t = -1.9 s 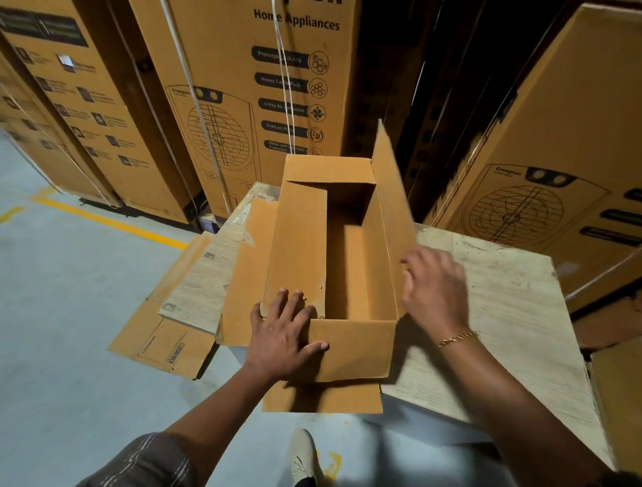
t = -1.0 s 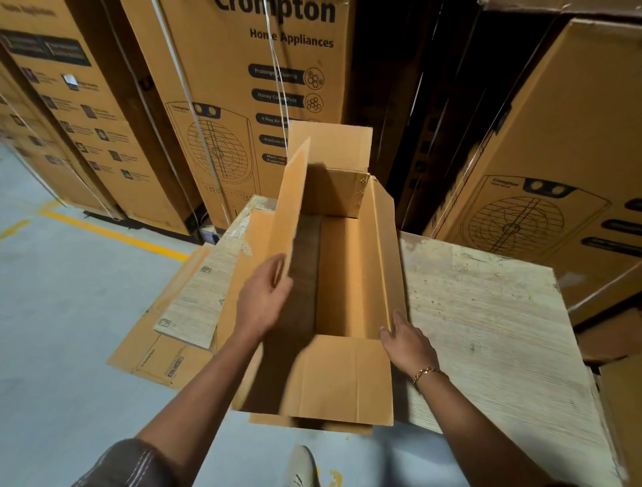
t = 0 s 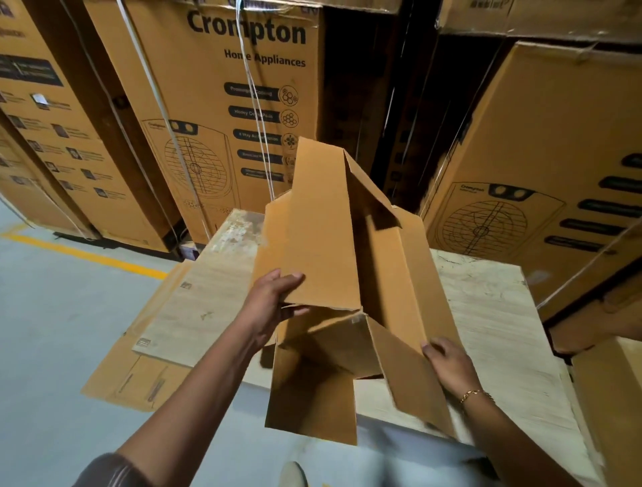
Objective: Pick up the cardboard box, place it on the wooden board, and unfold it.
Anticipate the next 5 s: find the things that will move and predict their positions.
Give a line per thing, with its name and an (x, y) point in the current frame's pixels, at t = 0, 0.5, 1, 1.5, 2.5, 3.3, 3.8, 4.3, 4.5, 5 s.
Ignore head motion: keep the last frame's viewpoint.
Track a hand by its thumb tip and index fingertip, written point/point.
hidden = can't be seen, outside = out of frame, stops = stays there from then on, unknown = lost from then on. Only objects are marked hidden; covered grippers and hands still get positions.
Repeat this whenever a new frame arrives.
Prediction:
cardboard box with black Crompton label: (346, 281) (373, 277) (403, 287) (406, 276) (377, 283) (392, 267) (362, 273) (160, 321) (74, 344) (9, 311)
left hand: (302, 272)/(300, 272) (422, 290)/(418, 295) (334, 338)/(333, 298) (326, 326)/(337, 292) (324, 323)/(302, 300) (312, 290)/(305, 307) (254, 337)/(251, 359) outside/(9, 462) outside outside
right hand: (421, 344)/(423, 345) (445, 333)/(441, 325) (468, 321)/(475, 362) (438, 323)/(447, 297) (429, 332)/(439, 327) (472, 312)/(472, 327) (465, 321)/(462, 327) (289, 339)/(301, 355) (218, 355)/(234, 363) (131, 326)/(144, 330)

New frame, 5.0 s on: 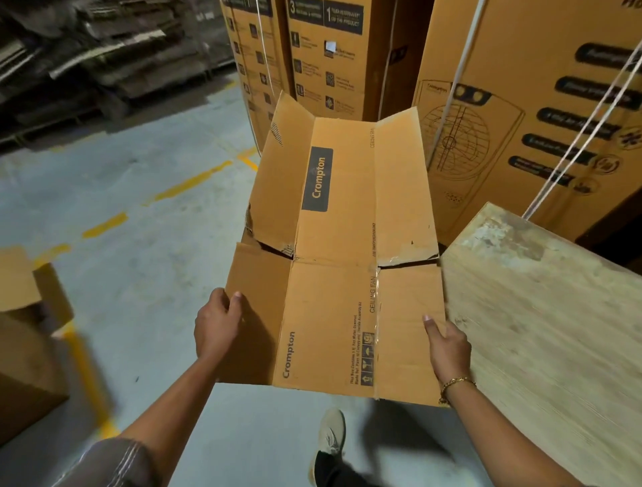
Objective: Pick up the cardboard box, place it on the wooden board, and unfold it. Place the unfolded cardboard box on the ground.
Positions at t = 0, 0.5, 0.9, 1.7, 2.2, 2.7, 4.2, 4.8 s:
cardboard box with black Crompton label: (336, 258) (315, 227) (322, 240) (329, 282) (333, 296) (334, 294) (297, 205) (297, 205)
left hand: (233, 291)/(229, 298) (242, 231)/(238, 241) (267, 230)/(263, 237) (287, 272)/(285, 275) (297, 286)/(295, 287) (295, 286)/(293, 283) (340, 169)/(352, 157) (616, 353)/(636, 342)
right hand: (426, 316)/(425, 322) (367, 273)/(368, 291) (353, 286)/(354, 303) (352, 330)/(348, 332) (356, 341)/(358, 343) (351, 335)/(356, 340) (399, 221)/(413, 228) outside

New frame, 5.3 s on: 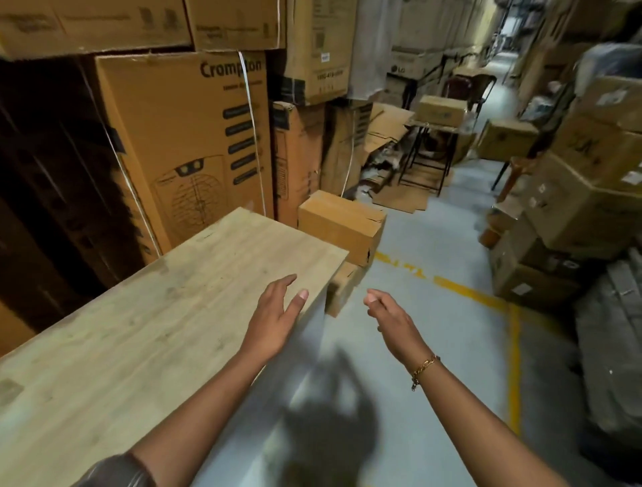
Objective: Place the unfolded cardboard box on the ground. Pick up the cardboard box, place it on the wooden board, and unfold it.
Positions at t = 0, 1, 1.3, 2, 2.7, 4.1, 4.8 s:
plain cardboard box with torn flaps: (341, 226) (341, 226) (341, 226) (341, 226) (340, 222) (331, 180) (271, 255)
left hand: (302, 290)/(297, 275) (394, 172)/(387, 177) (386, 170)/(379, 174) (362, 196)/(356, 205) (356, 223)/(352, 237) (384, 169)/(371, 195) (322, 234)/(316, 277)
right hand: (370, 295)/(363, 291) (424, 182)/(420, 189) (414, 172)/(411, 177) (377, 192)/(377, 197) (365, 208)/(368, 215) (376, 156)/(369, 165) (307, 206)/(298, 215)

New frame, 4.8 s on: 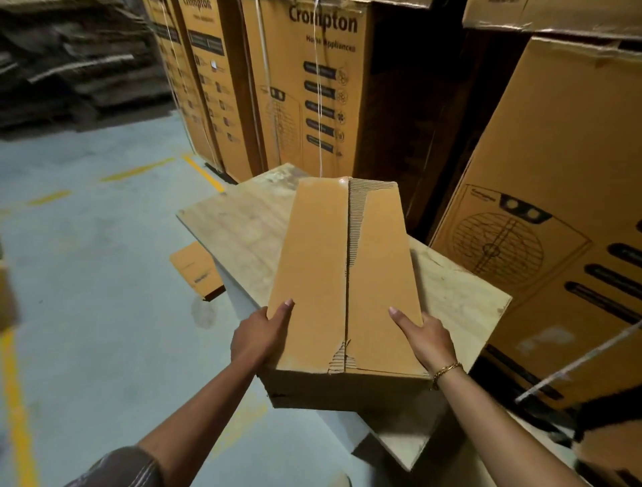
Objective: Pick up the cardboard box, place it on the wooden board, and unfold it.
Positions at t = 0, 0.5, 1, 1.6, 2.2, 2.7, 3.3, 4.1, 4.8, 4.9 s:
plain cardboard box with torn flaps: (346, 286) (329, 238) (332, 238) (306, 228) (319, 230) (324, 239) (329, 236) (326, 243) (327, 248) (330, 257)
left hand: (291, 291)/(275, 311) (274, 218)/(263, 219) (312, 226)/(292, 201) (217, 170)/(218, 159) (254, 241)/(248, 217) (262, 231)/(251, 213) (259, 212)/(254, 213) (264, 239)/(252, 212) (281, 212)/(270, 186) (289, 201)/(279, 175)
right hand: (392, 306)/(404, 313) (349, 236)/(374, 242) (346, 233)/(374, 238) (313, 238)/(330, 221) (366, 209)/(374, 187) (349, 248)/(384, 246) (332, 215)/(346, 233) (308, 289)/(327, 281) (304, 235)/(319, 250) (305, 222)/(315, 231)

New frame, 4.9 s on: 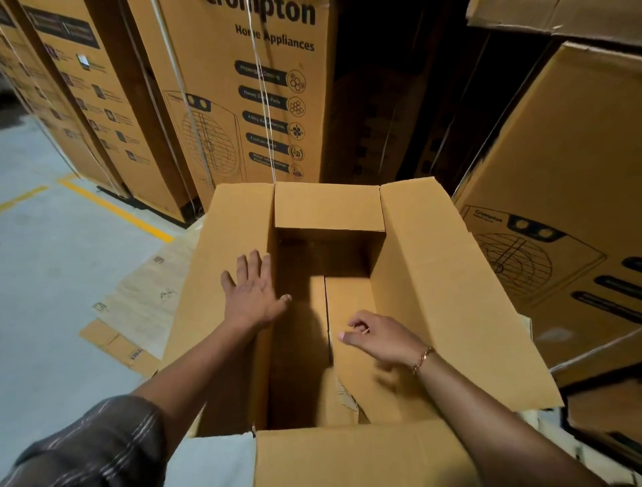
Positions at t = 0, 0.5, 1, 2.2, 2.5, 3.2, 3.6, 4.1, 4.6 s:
plain cardboard box with torn flaps: (339, 326) (326, 307) (325, 296) (350, 321) (351, 333) (300, 324) (265, 327) (264, 314) (303, 314)
left hand: (290, 289)/(263, 249) (282, 277)/(262, 233) (281, 277)/(262, 232) (291, 319)/(277, 276) (313, 331)/(292, 311) (414, 453)/(389, 352) (268, 370)/(249, 320) (270, 359)/(253, 309) (236, 328)/(232, 294)
right hand: (338, 332)/(347, 332) (347, 214)/(342, 213) (327, 195)/(336, 179) (519, 334)/(508, 323) (477, 297)/(462, 285) (312, 392)/(312, 353) (366, 374)/(372, 347) (343, 395)/(352, 366) (386, 352)/(384, 325)

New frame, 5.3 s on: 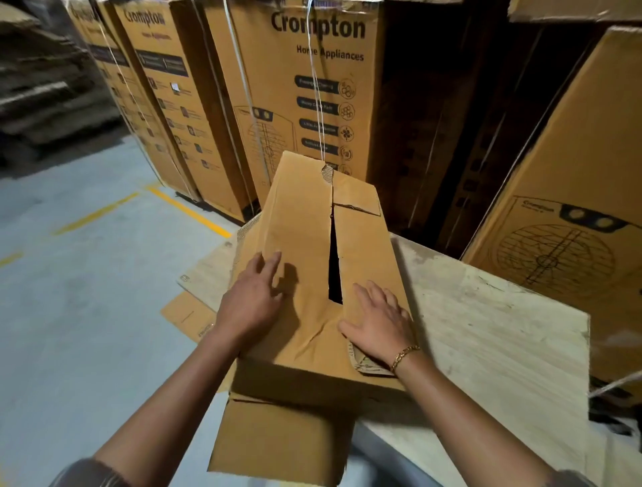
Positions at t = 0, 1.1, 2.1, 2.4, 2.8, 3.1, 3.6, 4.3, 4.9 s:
plain cardboard box with torn flaps: (316, 281) (296, 312) (312, 306) (306, 296) (313, 278) (352, 276) (389, 286) (430, 291) (419, 280)
left hand: (287, 285)/(278, 248) (218, 327)/(223, 349) (300, 338)/(257, 279) (283, 312)/(254, 267) (243, 255)/(251, 259) (288, 249)/(297, 254) (429, 278)/(428, 283) (432, 321)/(420, 284) (393, 301)/(391, 265)
right hand: (339, 320)/(353, 286) (326, 308)/(340, 283) (339, 328)/(356, 295) (331, 330)/(350, 296) (368, 307)/(376, 280) (459, 298)/(451, 286) (513, 366)/(522, 351) (577, 323)/(600, 297) (459, 311)/(469, 289)

